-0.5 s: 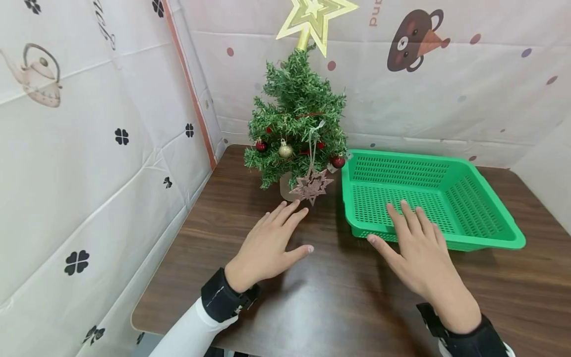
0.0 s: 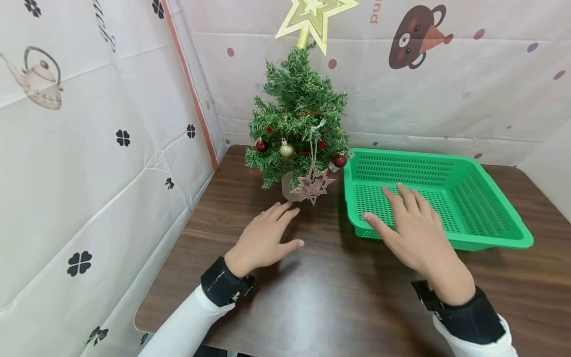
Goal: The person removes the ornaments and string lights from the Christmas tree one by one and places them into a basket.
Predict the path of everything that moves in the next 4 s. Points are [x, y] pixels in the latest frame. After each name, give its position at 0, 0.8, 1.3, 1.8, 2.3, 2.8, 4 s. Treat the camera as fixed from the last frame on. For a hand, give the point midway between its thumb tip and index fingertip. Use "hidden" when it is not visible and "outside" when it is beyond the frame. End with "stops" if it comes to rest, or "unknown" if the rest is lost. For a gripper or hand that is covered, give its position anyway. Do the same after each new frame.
gold star tree topper: [313, 8] [313, 8] [313, 8] [313, 8] [312, 7] [323, 3] [396, 130]
left hand: [303, 227] [279, 91] [240, 120] [280, 182] [296, 182] stops
right hand: [379, 201] [377, 198] [385, 132] [346, 52] [319, 46] [340, 20] [425, 148]

